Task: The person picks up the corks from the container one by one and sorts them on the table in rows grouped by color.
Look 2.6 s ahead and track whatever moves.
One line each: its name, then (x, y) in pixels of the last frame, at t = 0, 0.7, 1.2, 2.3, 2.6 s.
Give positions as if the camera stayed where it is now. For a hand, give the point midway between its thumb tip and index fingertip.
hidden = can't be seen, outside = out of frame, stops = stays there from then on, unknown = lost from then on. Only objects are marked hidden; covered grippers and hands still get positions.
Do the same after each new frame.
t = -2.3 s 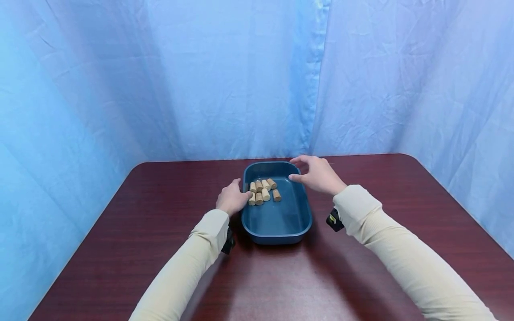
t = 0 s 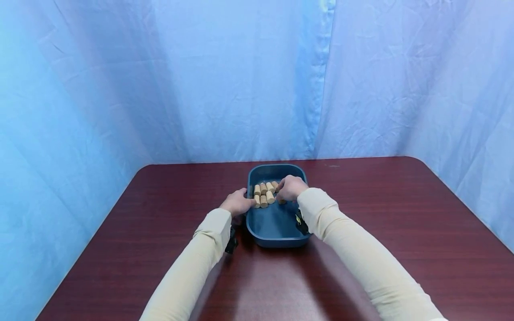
brown cork: (281, 200) (281, 199) (282, 197) (282, 179) (290, 176)
right hand: (280, 193) (282, 196) (283, 196) (284, 178) (292, 175)

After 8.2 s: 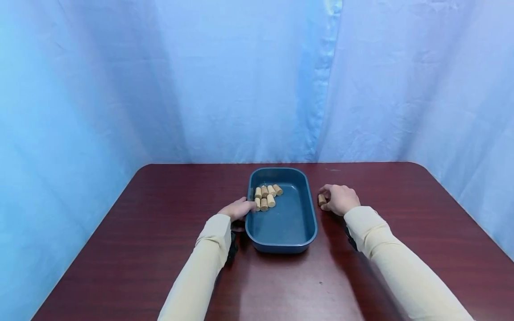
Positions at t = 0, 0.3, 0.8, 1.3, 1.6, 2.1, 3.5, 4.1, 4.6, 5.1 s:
right hand: (324, 198) (324, 198) (323, 195) (310, 180) (295, 180) (280, 183) (267, 202) (267, 204) (267, 203) (269, 197)

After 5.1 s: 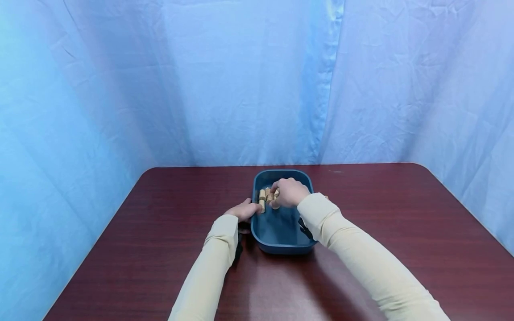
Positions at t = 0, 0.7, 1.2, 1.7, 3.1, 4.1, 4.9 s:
brown cork: (271, 198) (283, 184) (298, 180) (315, 182) (341, 195) (339, 200) (339, 200)
right hand: (274, 198) (286, 186) (301, 180) (318, 183) (344, 197) stops

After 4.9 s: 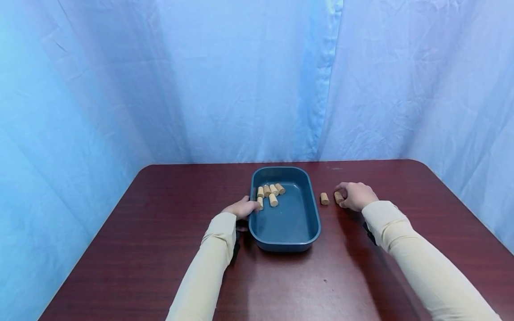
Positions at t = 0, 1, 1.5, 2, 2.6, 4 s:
right hand: (341, 196) (343, 199) (346, 194) (330, 185) (312, 180) (284, 175)

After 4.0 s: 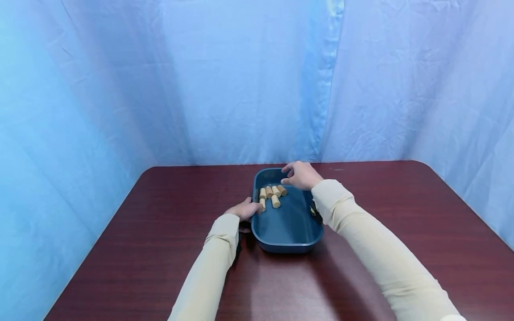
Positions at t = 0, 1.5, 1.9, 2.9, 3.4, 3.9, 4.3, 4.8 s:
brown cork: (282, 190) (282, 190) (283, 190) (284, 183) (288, 177) (295, 175) (304, 176) (318, 180)
right hand: (286, 176) (285, 187) (286, 188) (286, 180) (291, 174) (297, 173) (306, 175) (320, 179)

